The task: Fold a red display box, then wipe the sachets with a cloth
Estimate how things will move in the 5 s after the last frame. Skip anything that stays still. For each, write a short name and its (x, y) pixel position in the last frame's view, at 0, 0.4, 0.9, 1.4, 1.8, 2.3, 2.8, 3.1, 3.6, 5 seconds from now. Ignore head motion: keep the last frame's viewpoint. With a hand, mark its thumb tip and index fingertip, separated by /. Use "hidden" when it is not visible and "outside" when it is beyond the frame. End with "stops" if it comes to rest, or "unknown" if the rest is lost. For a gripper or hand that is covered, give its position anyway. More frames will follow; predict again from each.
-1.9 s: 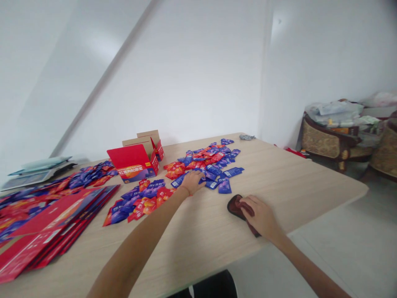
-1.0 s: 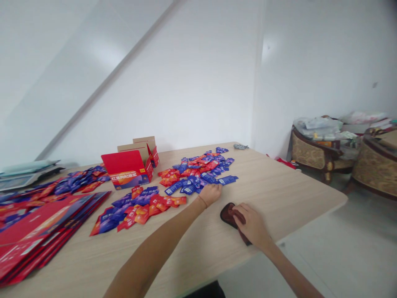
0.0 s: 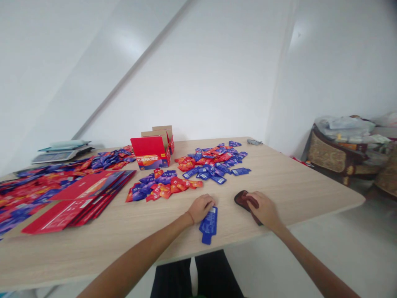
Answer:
dark brown folded cloth: (245, 203) (246, 203) (217, 202) (203, 225) (213, 201) (199, 227) (208, 206) (218, 198) (237, 202) (237, 202)
blue sachet: (209, 223) (209, 220) (208, 223) (205, 230) (207, 223) (205, 230) (207, 225) (208, 222) (209, 220) (199, 223)
left hand: (213, 203)/(215, 206) (208, 242)/(215, 239) (201, 252)/(207, 250) (200, 252)/(208, 249) (200, 254)/(207, 249) (201, 252)/(207, 250) (200, 253)/(207, 250) (200, 253)/(207, 250) (204, 256)/(208, 248) (193, 254)/(199, 248)
right hand: (250, 201)/(247, 198) (251, 202)/(247, 199) (224, 200)/(219, 196) (207, 223)/(203, 223) (215, 200)/(211, 201) (204, 224)/(200, 225) (211, 204)/(207, 205) (222, 195)/(218, 194) (240, 201)/(237, 199) (235, 201)/(235, 200)

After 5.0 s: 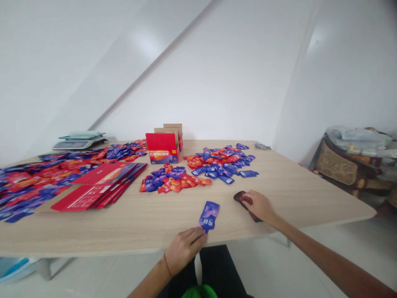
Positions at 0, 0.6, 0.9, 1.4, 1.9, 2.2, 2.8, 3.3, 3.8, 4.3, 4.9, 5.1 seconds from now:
dark brown folded cloth: (244, 201) (201, 220) (212, 200) (203, 216) (204, 212) (211, 200) (251, 196) (260, 199) stops
blue sachet: (209, 216) (208, 215) (209, 217) (206, 225) (206, 223) (208, 217) (209, 217) (210, 211) (205, 208) (200, 205) (178, 188) (177, 189)
left hand: (204, 243)/(209, 239) (203, 245)/(208, 241) (203, 245)/(208, 240) (203, 244)/(208, 239) (203, 244)/(207, 239) (203, 243)/(208, 239) (204, 241)/(210, 238) (215, 219)/(204, 211) unknown
right hand: (243, 200)/(242, 199) (204, 221)/(202, 221) (214, 202)/(211, 201) (207, 213)/(203, 213) (208, 212)/(205, 212) (215, 199)/(212, 199) (255, 194)/(252, 194) (265, 197)/(261, 195) stops

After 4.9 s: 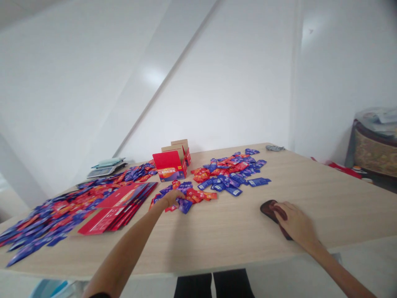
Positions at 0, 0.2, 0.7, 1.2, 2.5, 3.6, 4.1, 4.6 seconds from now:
blue sachet: (234, 190) (234, 190) (234, 190) (234, 190) (234, 190) (238, 188) (228, 207) (214, 235)
left hand: (186, 197)/(186, 193) (182, 201)/(184, 196) (175, 260)/(184, 243) (175, 259)/(184, 244) (175, 258)/(185, 242) (240, 196)/(239, 191) unknown

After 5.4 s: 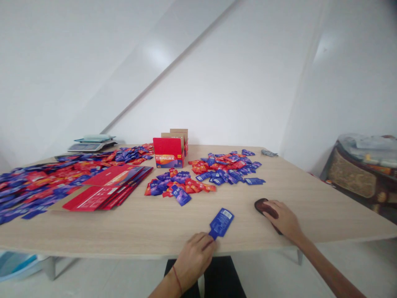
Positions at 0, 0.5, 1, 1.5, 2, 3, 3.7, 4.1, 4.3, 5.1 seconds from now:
dark brown folded cloth: (266, 210) (258, 202) (214, 224) (226, 209) (216, 217) (226, 209) (249, 204) stops
blue sachet: (221, 223) (220, 224) (214, 231) (219, 225) (216, 228) (220, 224) (223, 222) (220, 230) (217, 222) (214, 221)
left hand: (213, 251)/(218, 249) (211, 250)/(218, 244) (212, 250)/(220, 244) (212, 250)/(219, 245) (212, 250)/(220, 245) (212, 249)/(221, 243) (215, 250)/(221, 244) (213, 260)/(218, 255) (207, 239)/(209, 238) (209, 251)/(215, 246)
right hand: (265, 212)/(264, 205) (258, 200)/(257, 198) (216, 223)/(212, 225) (228, 211)/(224, 212) (218, 219)/(213, 218) (228, 209)/(225, 209) (250, 204)/(247, 203) stops

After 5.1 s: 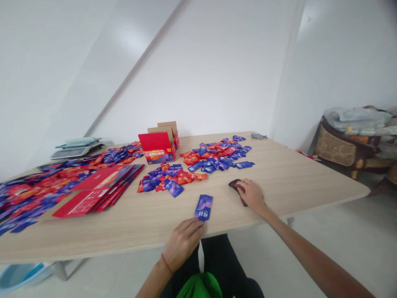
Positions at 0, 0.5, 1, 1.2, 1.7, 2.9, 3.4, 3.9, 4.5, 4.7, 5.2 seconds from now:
dark brown folded cloth: (238, 188) (227, 186) (196, 214) (201, 201) (199, 198) (212, 187) (249, 189) stops
blue sachet: (203, 208) (200, 211) (196, 217) (198, 215) (199, 213) (201, 210) (204, 209) (207, 202) (203, 197) (194, 187) (186, 185)
left hand: (200, 234)/(206, 230) (199, 237)/(204, 232) (199, 236)/(204, 234) (199, 236)/(204, 233) (199, 237)/(204, 233) (198, 237)/(204, 233) (200, 232)/(205, 227) (208, 211)/(204, 194) (200, 204)/(201, 185) (186, 192)/(195, 177) (180, 188)/(188, 177)
right hand: (239, 187)/(237, 186) (229, 184)/(226, 184) (199, 216)/(197, 217) (204, 203)/(201, 203) (202, 197)/(199, 197) (213, 185)/(211, 185) (251, 187)/(248, 186) stops

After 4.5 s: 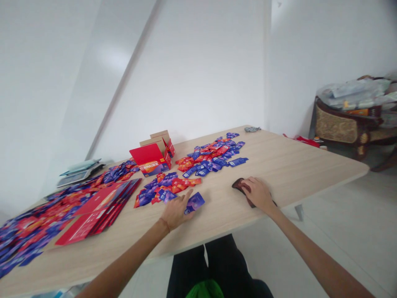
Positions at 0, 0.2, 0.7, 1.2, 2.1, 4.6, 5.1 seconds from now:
blue sachet: (195, 203) (186, 194) (180, 193) stops
left hand: (193, 211)/(192, 191) (179, 200)/(187, 184) (174, 197)/(181, 185) (214, 235)/(224, 221) (216, 237)/(225, 217) unknown

